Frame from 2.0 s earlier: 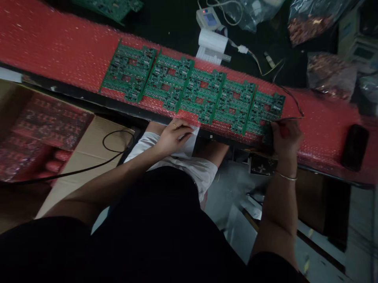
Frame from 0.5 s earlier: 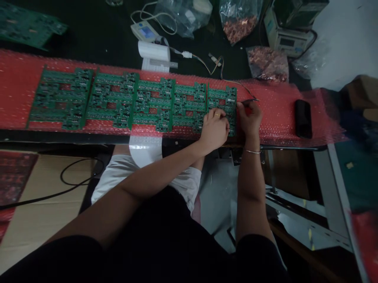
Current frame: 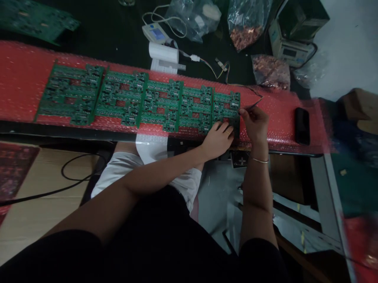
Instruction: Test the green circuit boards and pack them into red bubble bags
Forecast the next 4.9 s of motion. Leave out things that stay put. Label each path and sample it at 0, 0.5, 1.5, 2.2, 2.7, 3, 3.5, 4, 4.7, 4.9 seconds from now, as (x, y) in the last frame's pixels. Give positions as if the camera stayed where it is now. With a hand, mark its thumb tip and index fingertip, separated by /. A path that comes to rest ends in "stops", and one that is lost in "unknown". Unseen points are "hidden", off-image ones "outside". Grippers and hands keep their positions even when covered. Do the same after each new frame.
test probe with thin wire cable: (253, 105) (229, 106) (227, 105) (227, 104) (228, 103) (228, 103) (228, 104) (224, 104) (221, 100) (220, 101)
left hand: (231, 138)/(232, 135) (184, 146)/(189, 136) (160, 144)/(164, 148) (211, 100)/(216, 104) (215, 103)/(218, 108) (217, 103)/(219, 108) (218, 103)/(224, 105) (215, 114)/(220, 111) stops
right hand: (241, 109)/(239, 111) (224, 115)/(224, 114) (222, 116)/(225, 115) (224, 115)/(225, 116) (222, 114)/(224, 114) stops

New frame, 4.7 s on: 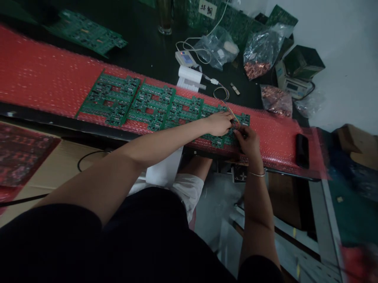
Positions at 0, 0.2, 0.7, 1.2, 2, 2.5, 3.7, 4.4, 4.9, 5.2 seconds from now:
test probe with thin wire cable: (235, 119) (235, 119) (244, 103) (231, 99) (228, 99) (228, 100) (227, 99) (228, 98) (228, 97) (231, 111)
left hand: (228, 130)/(232, 127) (228, 130)/(232, 127) (211, 135)/(218, 126) (153, 157)/(165, 145) (156, 159)/(163, 147) (159, 165)/(163, 152) (160, 136)/(162, 139) (214, 112)/(215, 115) (215, 112)/(216, 113) (215, 113)/(216, 110)
right hand: (234, 130)/(235, 130) (234, 131)/(235, 131) (236, 105)/(234, 105) (222, 104)/(224, 107) (222, 105)/(224, 109) (224, 106)/(225, 108) (222, 105)/(224, 108) (222, 103)/(222, 107) (223, 102)/(222, 106) (224, 116)/(223, 118)

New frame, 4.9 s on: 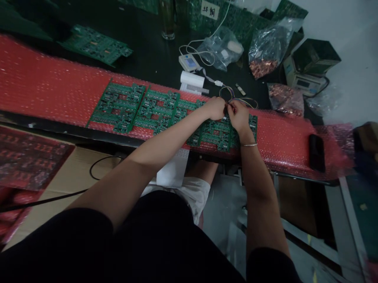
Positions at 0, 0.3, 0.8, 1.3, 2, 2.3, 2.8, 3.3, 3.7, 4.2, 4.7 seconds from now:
test probe with thin wire cable: (234, 99) (238, 114) (241, 119) (233, 128) (233, 125) (233, 126) (232, 126) (224, 120) (216, 120) stops
left hand: (220, 114)/(222, 115) (220, 116)/(221, 113) (218, 112)/(219, 112) (212, 132)/(214, 135) (220, 143)/(220, 145) (222, 142)/(220, 143) (220, 150)/(222, 148) (216, 159)/(221, 148) (172, 154)/(177, 148) (167, 156)/(170, 154) (165, 155)/(167, 156)
right hand: (229, 104)/(228, 108) (230, 118)/(229, 121) (233, 122)/(232, 124) (224, 132)/(227, 135) (224, 131)/(225, 135) (224, 131)/(224, 135) (222, 131)/(224, 135) (219, 128)/(217, 128) (215, 129)/(212, 129) (215, 129)/(213, 126) (215, 128)/(214, 124)

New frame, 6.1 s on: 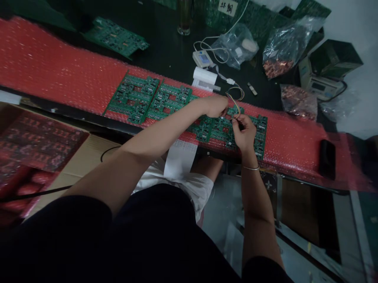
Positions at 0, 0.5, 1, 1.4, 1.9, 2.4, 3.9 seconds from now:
test probe with thin wire cable: (238, 110) (251, 106) (225, 91) (218, 90) stops
left hand: (219, 115)/(221, 118) (223, 128)/(220, 121) (203, 137)/(207, 122) (175, 143)/(181, 137) (173, 147)/(177, 145) (179, 152)/(180, 148) (207, 104)/(207, 106)
right hand: (234, 120)/(234, 118) (242, 109)/(242, 110) (218, 95)/(218, 95) (211, 95)/(212, 98) (209, 95)/(213, 98) (210, 95)/(212, 98) (213, 94)/(213, 96)

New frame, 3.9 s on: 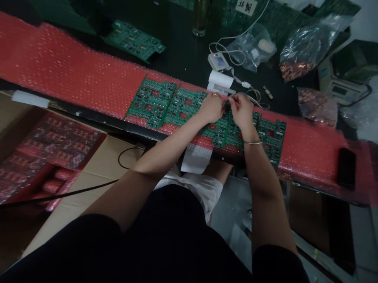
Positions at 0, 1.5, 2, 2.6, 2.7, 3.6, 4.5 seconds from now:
test probe with thin wire cable: (235, 94) (232, 93) (233, 94) (233, 94) (235, 94) (238, 94) (226, 124)
left hand: (222, 107)/(222, 109) (217, 123)/(223, 115) (198, 154)/(201, 153) (203, 149)/(203, 151) (209, 143)/(209, 146) (214, 147)/(218, 143) (214, 147)/(219, 144)
right hand: (229, 98)/(229, 100) (227, 98)/(227, 102) (227, 98)/(227, 101) (227, 98)/(228, 101) (230, 97)/(229, 100) (232, 100)/(231, 103) (218, 128)/(220, 132)

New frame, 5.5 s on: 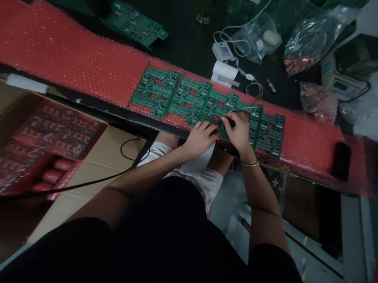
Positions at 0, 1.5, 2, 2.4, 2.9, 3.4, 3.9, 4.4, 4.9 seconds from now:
test probe with thin wire cable: (230, 112) (221, 104) (216, 103) stops
left hand: (218, 137)/(221, 134) (204, 146)/(205, 146) (205, 146)/(204, 146) (203, 147)/(204, 147) (202, 147)/(207, 147) (203, 146)/(206, 147) (201, 105)/(204, 109) (210, 101)/(215, 108) (212, 102)/(217, 107)
right hand: (222, 117)/(224, 121) (217, 112)/(214, 112) (215, 111)/(212, 112) (215, 112)/(212, 112) (213, 111)/(212, 111) stops

